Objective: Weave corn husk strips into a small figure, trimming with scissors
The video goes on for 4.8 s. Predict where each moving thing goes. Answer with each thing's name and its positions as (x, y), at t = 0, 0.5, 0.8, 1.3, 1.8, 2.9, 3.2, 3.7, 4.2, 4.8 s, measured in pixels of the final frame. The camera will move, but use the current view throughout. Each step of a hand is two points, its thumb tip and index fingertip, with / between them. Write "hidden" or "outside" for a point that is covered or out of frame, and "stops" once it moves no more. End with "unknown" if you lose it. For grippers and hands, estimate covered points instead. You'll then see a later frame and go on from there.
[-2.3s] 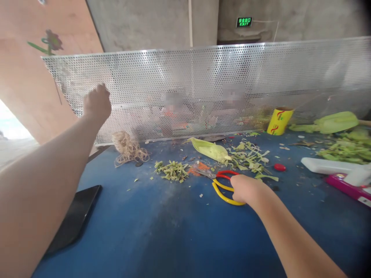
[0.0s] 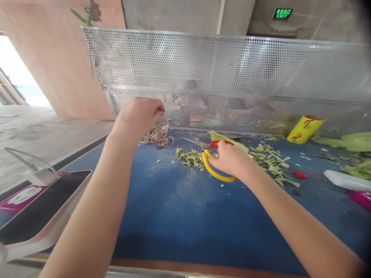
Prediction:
red and yellow scissors: (210, 151) (183, 145) (179, 143) (181, 142) (204, 145) (197, 154) (197, 154) (196, 153) (196, 155) (197, 156)
tangle of loose twine: (158, 135) (162, 139) (162, 139) (162, 139) (157, 136) (164, 141) stops
left hand: (161, 112)/(163, 115) (168, 116)/(168, 121) (169, 117)/(170, 122) (167, 113)/(170, 118) (158, 119)/(158, 124) (171, 124)/(174, 128) (171, 125)/(175, 130) stops
right hand: (206, 157)/(220, 151) (174, 147)/(189, 149) (170, 142)/(185, 148) (173, 143)/(186, 147) (197, 146)/(212, 150) (191, 158)/(207, 159) (190, 158)/(207, 157) (189, 156)/(207, 162) (188, 163)/(206, 165) (190, 163)/(207, 171)

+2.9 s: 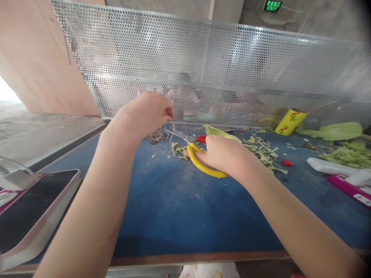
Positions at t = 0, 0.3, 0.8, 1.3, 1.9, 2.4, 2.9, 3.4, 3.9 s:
red and yellow scissors: (195, 147) (195, 147) (194, 146) (194, 148) (195, 149) (196, 150) (200, 162) (222, 159) (228, 160)
left hand: (167, 116)/(169, 120) (167, 117)/(171, 122) (168, 117)/(171, 123) (172, 117)/(174, 123) (170, 117)/(174, 123) (170, 115)/(173, 122) (158, 131)/(157, 133) (182, 168)/(174, 166) (167, 172)/(172, 169)
right hand: (189, 151)/(205, 152) (188, 151)/(204, 150) (187, 150)/(205, 154) (186, 156)/(204, 158) (189, 156)/(205, 164) (193, 153)/(206, 166) (197, 169)/(214, 178) (220, 160)/(231, 167) (226, 162)/(235, 166)

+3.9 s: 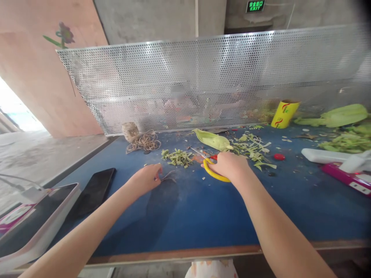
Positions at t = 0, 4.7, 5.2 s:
red and yellow scissors: (210, 162) (202, 182) (202, 183)
tangle of loose twine: (146, 143) (161, 126) (169, 132)
left hand: (154, 179)/(160, 176) (149, 123)/(147, 121) (130, 128)/(128, 127)
right hand: (207, 164)/(219, 167) (201, 185)/(207, 184) (201, 184)/(207, 184)

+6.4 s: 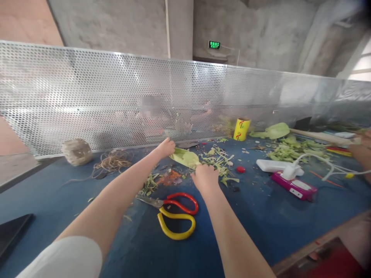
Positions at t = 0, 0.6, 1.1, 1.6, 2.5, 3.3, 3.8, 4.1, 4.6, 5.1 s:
bunch of corn husks: (185, 158) (194, 153) (212, 145) (208, 141) (202, 151) (207, 155) (203, 162) stops
long corn husk strip: hidden (183, 173) (183, 173) (169, 156) hidden (116, 200) (129, 185) (148, 188) (147, 196) (127, 239)
left hand: (174, 153)/(177, 148) (194, 138)/(191, 143) (191, 138)/(194, 127) (155, 164)/(160, 155) unknown
right hand: (193, 174)/(199, 171) (188, 157)/(200, 150) (212, 152)/(212, 154) (210, 149)/(208, 151) (209, 152)/(211, 155) (205, 155)/(205, 157) (157, 169)/(157, 192) (160, 171)/(165, 174) (166, 166)/(173, 168) (141, 194)/(145, 195)

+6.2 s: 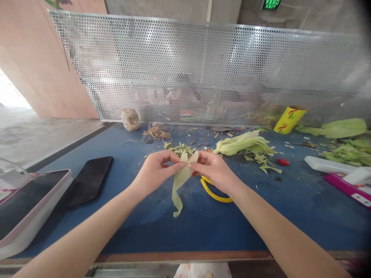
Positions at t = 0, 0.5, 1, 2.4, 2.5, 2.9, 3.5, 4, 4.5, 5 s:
long corn husk strip: (181, 178) (188, 161) (105, 188) (193, 178) (194, 178) (190, 179) (189, 180) (188, 176) (190, 164) (187, 174)
left hand: (187, 165)/(181, 168) (179, 158)/(172, 160) (140, 136)/(140, 141) (190, 164)/(190, 166) (190, 162)/(191, 167) (191, 167)/(184, 170) (190, 167)/(182, 174) (192, 163)/(186, 165) (187, 160)/(188, 154) (185, 167)/(184, 169)
right hand: (189, 165)/(190, 163) (205, 147)/(208, 150) (225, 136)/(231, 140) (192, 163)/(197, 158) (191, 164)/(196, 159) (192, 163)/(194, 162) (193, 160)/(197, 169) (194, 160)/(196, 169) (197, 157)/(197, 163) (190, 162)/(198, 172)

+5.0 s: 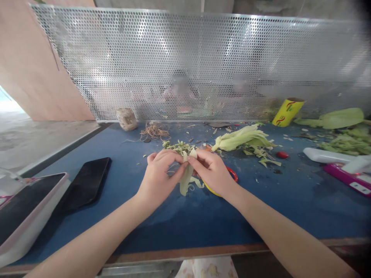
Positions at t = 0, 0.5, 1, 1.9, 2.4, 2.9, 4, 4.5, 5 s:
bunch of corn husks: (240, 139) (240, 139) (240, 139) (240, 139) (240, 139) (240, 139) (240, 139) (238, 137) (228, 107)
long corn husk strip: (187, 171) (188, 164) (191, 160) (172, 157) (179, 162) (181, 165) (176, 172) (175, 178) (175, 178)
short corn husk strip: hidden hidden hidden (209, 149) (202, 153) hidden hidden hidden hidden
left hand: (184, 164)/(183, 167) (188, 165)/(184, 160) (182, 166)/(185, 157) (175, 149)/(163, 143) (178, 154)/(173, 155) (176, 150)/(172, 156) (160, 162)/(160, 160) (158, 156)/(155, 158) (169, 155)/(168, 158)
right hand: (189, 160)/(198, 169) (192, 153)/(193, 162) (195, 149)/(197, 158) (207, 141)/(208, 147) (202, 151)/(205, 155) unknown

